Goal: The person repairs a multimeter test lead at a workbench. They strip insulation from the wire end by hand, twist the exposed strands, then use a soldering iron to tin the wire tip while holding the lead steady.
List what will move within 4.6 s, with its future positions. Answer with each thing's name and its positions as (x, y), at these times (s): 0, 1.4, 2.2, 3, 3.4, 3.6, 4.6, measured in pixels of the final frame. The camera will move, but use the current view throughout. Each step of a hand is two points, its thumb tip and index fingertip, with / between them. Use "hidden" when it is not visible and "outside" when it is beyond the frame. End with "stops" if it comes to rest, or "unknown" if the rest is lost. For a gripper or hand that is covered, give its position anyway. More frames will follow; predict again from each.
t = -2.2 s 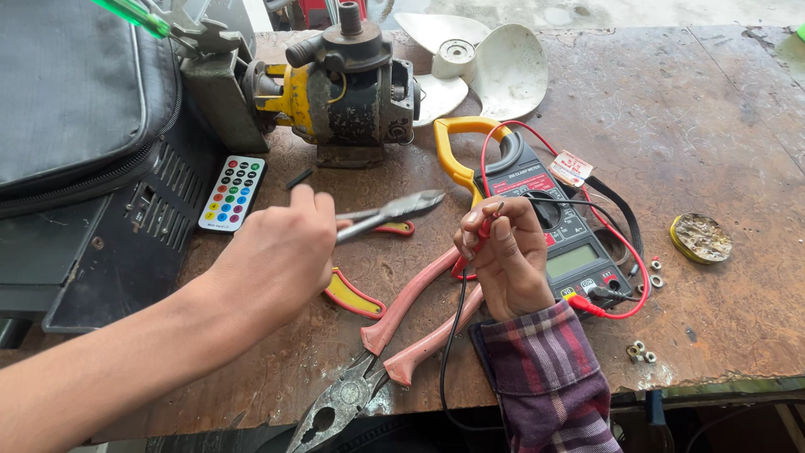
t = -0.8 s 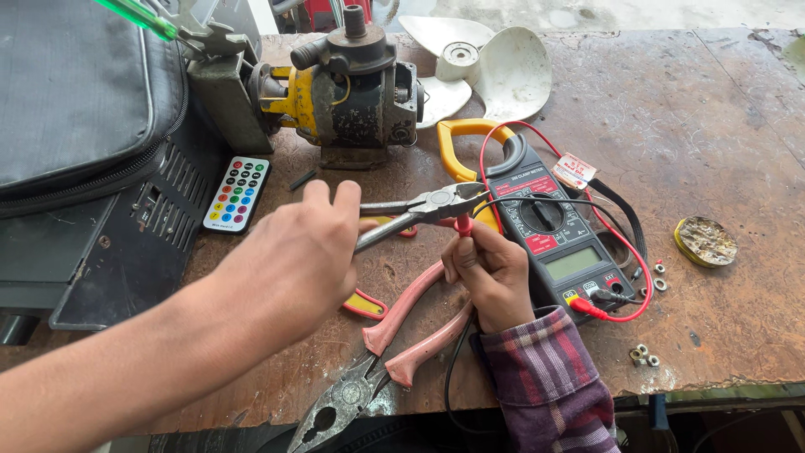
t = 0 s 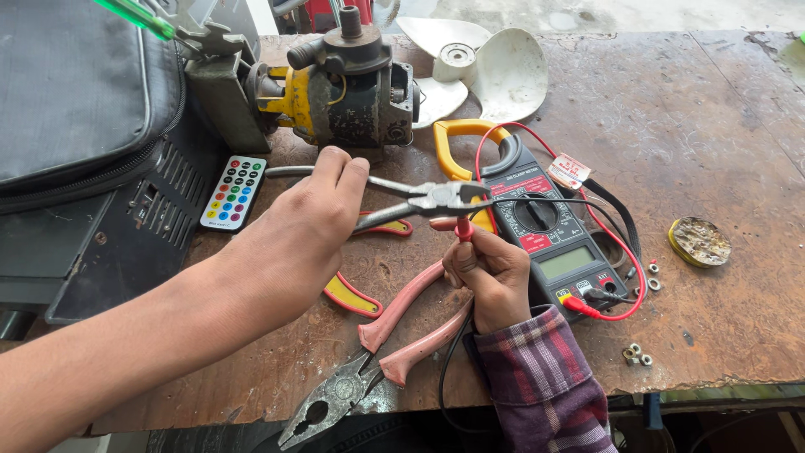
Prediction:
bare metal diagonal cutters: (400, 201) (384, 205) (379, 186) (376, 201) (345, 232) (351, 246) (354, 234)
red test lead probe: (464, 233) (464, 225) (458, 227) (450, 231) (445, 233) stops
left hand: (320, 235)/(361, 175) (308, 248)/(340, 188) (308, 247)/(342, 175) (304, 254)/(342, 173) (324, 257)/(316, 227) (352, 280)/(326, 233) (408, 209)/(415, 204)
right hand: (459, 242)/(440, 225) (454, 237)/(439, 231) (449, 239)/(432, 231) (432, 245)/(426, 226) stops

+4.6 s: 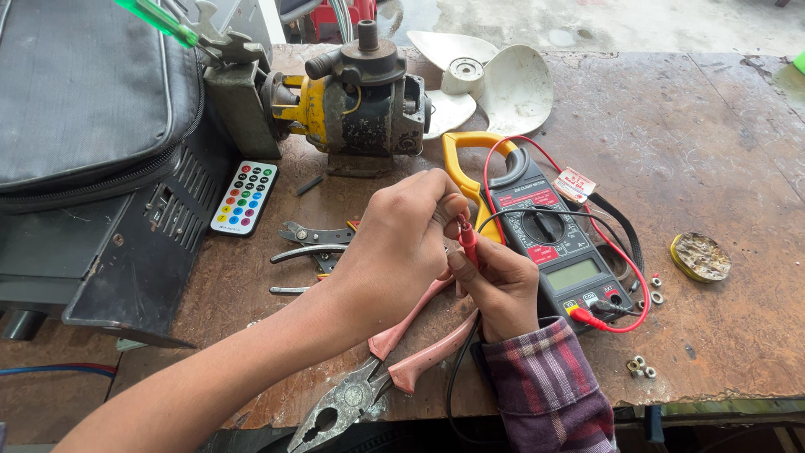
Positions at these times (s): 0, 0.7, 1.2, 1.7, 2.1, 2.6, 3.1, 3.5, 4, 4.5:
red test lead probe: (469, 244) (461, 239) (481, 222) (506, 204) (611, 153) outside outside outside outside outside
left hand: (443, 218)/(450, 213) (441, 224)/(447, 210) (466, 213)/(473, 174) (514, 212)/(510, 202) (639, 150)/(632, 142) outside outside (787, 296)/outside (753, 304)/(785, 263) (781, 244)/(783, 224)
right hand: (454, 259)/(449, 237) (449, 254)/(446, 230) (475, 255)/(474, 232) (491, 251)/(485, 234) (563, 226)/(558, 197) outside outside outside outside outside

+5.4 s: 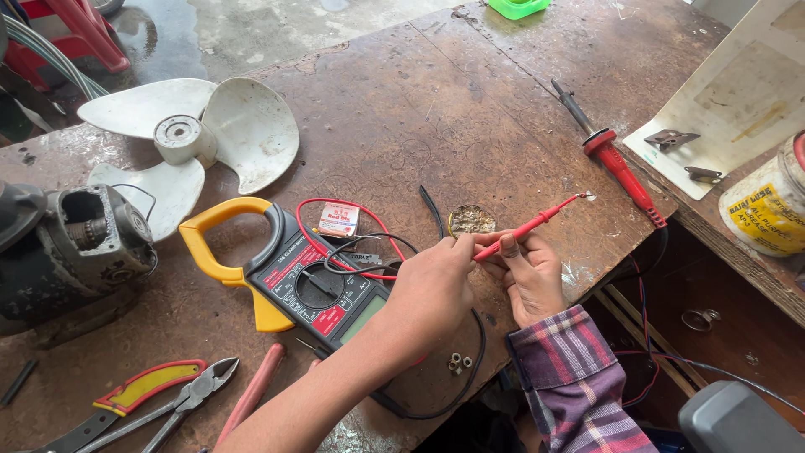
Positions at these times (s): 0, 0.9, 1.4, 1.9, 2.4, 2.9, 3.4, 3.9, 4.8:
red test lead probe: (517, 234) (515, 270) (522, 265) (512, 260) (509, 258) (515, 254) (519, 253) (518, 241) (525, 245)
left hand: (461, 272)/(468, 253) (465, 301)/(463, 299) (504, 296)/(484, 281) (464, 286)/(462, 275) (465, 279)/(461, 272) (468, 271)/(466, 266) (471, 272)/(472, 266) (475, 259)/(474, 252) (477, 264)/(477, 257)
right hand: (510, 235)/(494, 234) (529, 242)/(543, 244) (532, 243)/(537, 249) (567, 241)/(560, 226) (582, 244)/(570, 242) (593, 241)/(574, 243) (599, 241)/(578, 241) (585, 227)/(578, 225) (592, 230)/(578, 224)

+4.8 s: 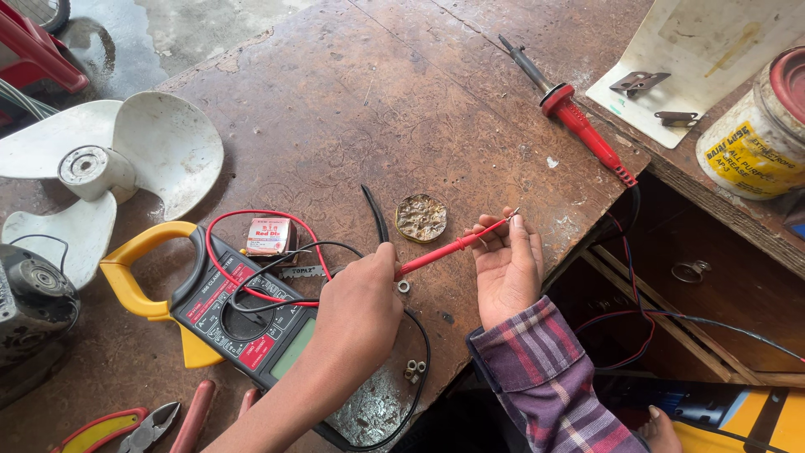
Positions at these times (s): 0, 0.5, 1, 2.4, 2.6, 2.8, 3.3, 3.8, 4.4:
right hand: (524, 219)/(509, 213) (524, 224)/(511, 226) (523, 226)/(512, 229) (522, 230)/(511, 231) (525, 228)/(510, 227) (523, 228)/(508, 228) (515, 235)/(499, 222) stops

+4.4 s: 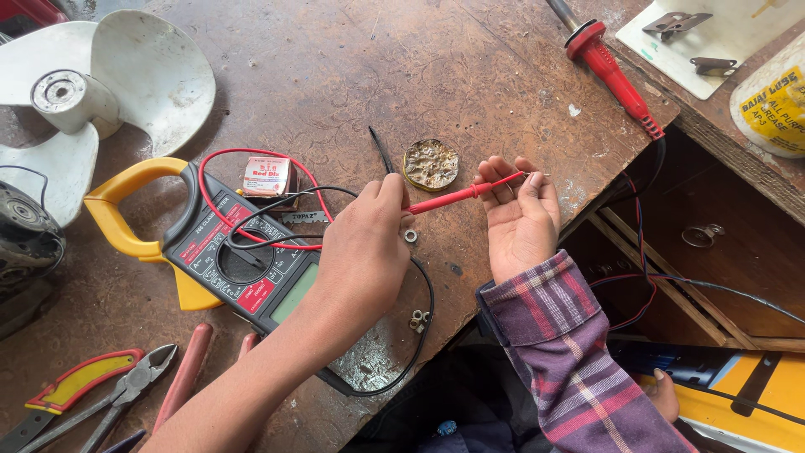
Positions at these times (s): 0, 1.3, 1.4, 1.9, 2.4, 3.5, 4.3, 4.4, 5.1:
red test lead probe: (453, 198) (451, 191) (449, 189) (448, 174) (452, 166) (461, 166) (492, 183) (493, 183) (485, 203)
left hand: (405, 219)/(397, 208) (386, 223)/(397, 199) (388, 221)/(395, 198) (396, 210)/(398, 194) (409, 202)/(409, 187) (426, 217)/(434, 191) (457, 247)/(478, 230) (458, 250)/(477, 234) (464, 252)/(476, 230)
right hand: (539, 172)/(521, 163) (547, 168)/(513, 157) (546, 168)/(509, 158) (522, 168)/(506, 156) (508, 172)/(495, 155) (472, 196)/(464, 177) (482, 198)/(481, 170) (481, 200)/(485, 168) (481, 193)/(502, 171)

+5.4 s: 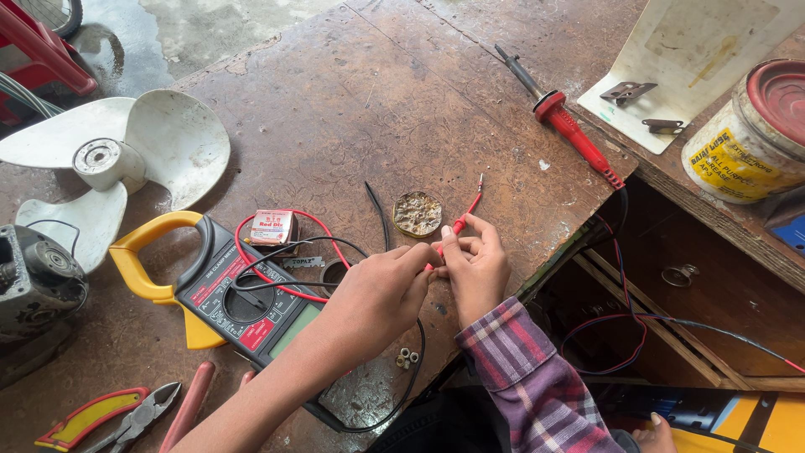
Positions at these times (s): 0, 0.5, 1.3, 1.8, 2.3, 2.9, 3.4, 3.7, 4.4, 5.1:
red test lead probe: (450, 235) (452, 243) (464, 243) (466, 251) (469, 257) (480, 272) (483, 273) (482, 275) (479, 274) (474, 271)
left hand: (425, 277)/(430, 263) (427, 280)/(422, 275) (441, 291)/(442, 279) (435, 298)/(448, 283) (449, 300)/(452, 275) (440, 324)/(457, 291) (443, 340)/(455, 300) (420, 341)/(428, 316) (440, 328)/(445, 292) (453, 324)/(449, 295)
right hand: (447, 231)/(463, 217) (452, 233)/(462, 225) (463, 231)/(472, 226) (473, 236)/(478, 224) (484, 245)/(501, 222) (492, 261)/(514, 233) (492, 263)/(503, 233) (491, 265)/(505, 233) (486, 270)/(530, 233) (516, 254)/(496, 228)

